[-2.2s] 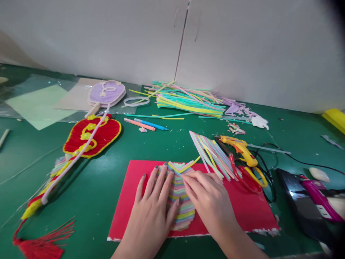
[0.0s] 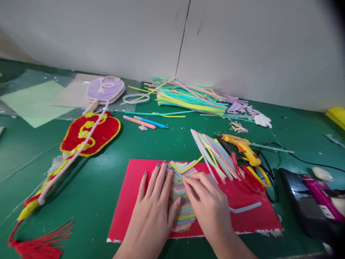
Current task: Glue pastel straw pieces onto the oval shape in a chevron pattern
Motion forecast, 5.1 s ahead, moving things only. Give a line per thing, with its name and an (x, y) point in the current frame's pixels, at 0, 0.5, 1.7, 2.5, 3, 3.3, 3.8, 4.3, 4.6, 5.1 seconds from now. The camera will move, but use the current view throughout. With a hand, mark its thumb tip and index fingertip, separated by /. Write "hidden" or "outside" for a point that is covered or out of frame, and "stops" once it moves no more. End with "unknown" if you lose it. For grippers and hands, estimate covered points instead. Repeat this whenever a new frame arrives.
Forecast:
light blue bent pipe cleaner straw: (233, 210) (233, 211) (234, 210) (240, 189) (236, 175) (231, 172) (225, 158) (207, 164) (198, 166) (238, 170)
left hand: (178, 197)/(176, 170) (177, 196)/(176, 171) (172, 195)/(176, 172) (172, 194)/(176, 171) (174, 198)/(178, 173) (175, 197)/(179, 174) (175, 198)/(179, 174) (170, 192)/(173, 169) (162, 177)/(161, 164) (159, 169)/(162, 159)
right hand: (190, 181)/(183, 178) (189, 182)/(183, 176) (188, 183)/(183, 178) (190, 175)/(184, 178) (189, 175)/(184, 178) (187, 175)/(184, 177) (188, 174)/(183, 176) (197, 172)/(192, 171) (201, 171)/(195, 168) (197, 180)/(190, 175)

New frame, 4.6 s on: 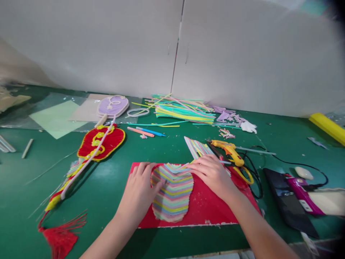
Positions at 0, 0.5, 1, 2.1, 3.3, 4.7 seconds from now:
light blue bent pipe cleaner straw: (189, 166) (221, 168) (199, 168) (197, 160) (211, 166) (183, 173)
left hand: (160, 177)/(159, 166) (157, 169)/(159, 161) (155, 166)/(159, 159) (147, 173)/(149, 159) (162, 206)/(162, 180) (166, 172)/(163, 175)
right hand: (191, 170)/(187, 168) (188, 178)/(182, 174) (196, 171)/(191, 169) (204, 162)/(199, 162) (182, 178)/(180, 180) (181, 173)/(180, 173)

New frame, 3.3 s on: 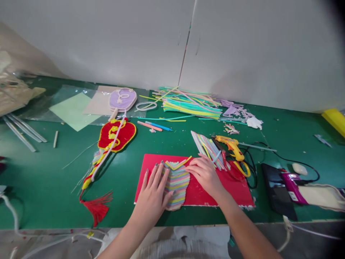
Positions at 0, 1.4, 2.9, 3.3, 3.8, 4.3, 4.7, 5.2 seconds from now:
light blue bent pipe cleaner straw: (213, 160) (189, 166) (178, 168) (181, 175) (183, 180) (190, 153) (206, 162) (211, 160)
left hand: (170, 190)/(171, 170) (175, 165)/(172, 167) (175, 167)/(174, 167) (179, 173)/(177, 176) (181, 181)/(180, 182) (174, 172)/(174, 179) (183, 177)/(179, 186) (182, 182)/(178, 191)
right hand: (188, 170)/(185, 170) (188, 167)/(186, 166) (182, 168)/(181, 171) (186, 172)/(183, 176) (186, 178)/(184, 180) (213, 159)/(206, 160) (194, 159)/(185, 159) (218, 151)/(207, 153)

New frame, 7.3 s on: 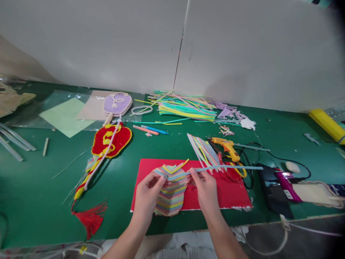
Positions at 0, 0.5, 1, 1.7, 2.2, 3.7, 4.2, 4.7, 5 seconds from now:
light blue bent pipe cleaner straw: (205, 169) (201, 163) (201, 163) (198, 161) (198, 163) (196, 162) (199, 162) stops
yellow hot glue gun: (228, 146) (228, 146) (228, 146) (228, 146) (228, 146) (228, 146) (227, 145) (252, 135) (251, 140)
left hand: (167, 175)/(164, 181) (153, 182)/(157, 173) (164, 190)/(170, 174) (167, 193)/(173, 177) (167, 192)/(173, 176) (167, 193)/(172, 175) (161, 182)/(164, 164) stops
right hand: (190, 169)/(188, 174) (187, 164)/(186, 169) (185, 164)/(184, 169) (183, 163)/(189, 170) (191, 175)/(188, 164) (180, 186)/(176, 169) (231, 149)/(233, 152) (252, 142)/(249, 145) (250, 151)/(256, 146)

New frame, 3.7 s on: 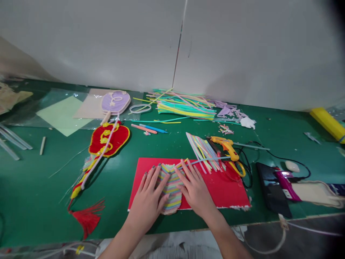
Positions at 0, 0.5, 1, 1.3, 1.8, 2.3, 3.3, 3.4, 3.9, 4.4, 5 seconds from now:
light blue bent pipe cleaner straw: (195, 162) (197, 161) (197, 161) (197, 161) (197, 161) (197, 161) (186, 156) (187, 156) (185, 155) (178, 151) (176, 144)
yellow hot glue gun: (226, 145) (227, 144) (252, 134) (250, 139) (206, 163) (201, 167) (209, 167) (208, 166) (208, 167) (187, 167) (183, 166)
left hand: (165, 192)/(170, 175) (159, 182)/(162, 164) (161, 183)/(162, 166) (161, 183)/(162, 166) (156, 179)/(158, 168) (155, 174)/(157, 165) (154, 168)/(156, 162) (155, 167)/(158, 164) (159, 164)/(160, 165) (151, 161)/(152, 159) (154, 168)/(154, 166)
right hand: (179, 185)/(175, 169) (231, 148)/(232, 151) (251, 141)/(248, 144) (249, 151)/(255, 145) (200, 175)/(213, 165) (194, 180)/(206, 170) (201, 177)/(211, 169) (201, 177)/(211, 168) (201, 179)/(210, 170) (187, 180)/(193, 169) (186, 179)/(191, 168)

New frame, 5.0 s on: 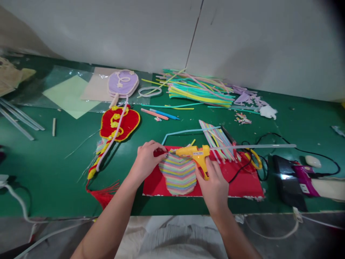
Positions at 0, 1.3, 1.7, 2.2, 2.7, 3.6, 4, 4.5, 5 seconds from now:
yellow hot glue gun: (197, 154) (200, 157) (204, 159) (210, 161) (213, 159) (217, 156) (247, 149) (252, 145) (252, 144)
left hand: (166, 154)/(166, 153) (165, 154)/(166, 153) (165, 154)/(166, 153) (165, 154)/(166, 151) (165, 154)/(166, 151) (165, 154)/(165, 152) (165, 150)/(163, 148) (165, 137)/(166, 134) (165, 136)/(166, 133)
right hand: (200, 167)/(204, 157) (202, 171)/(206, 160) (206, 174)/(209, 163) (211, 176)/(215, 165) (215, 174)/(219, 162) (217, 170)/(223, 159) (234, 158)/(246, 154) (248, 150)/(252, 153) (249, 151)/(255, 150)

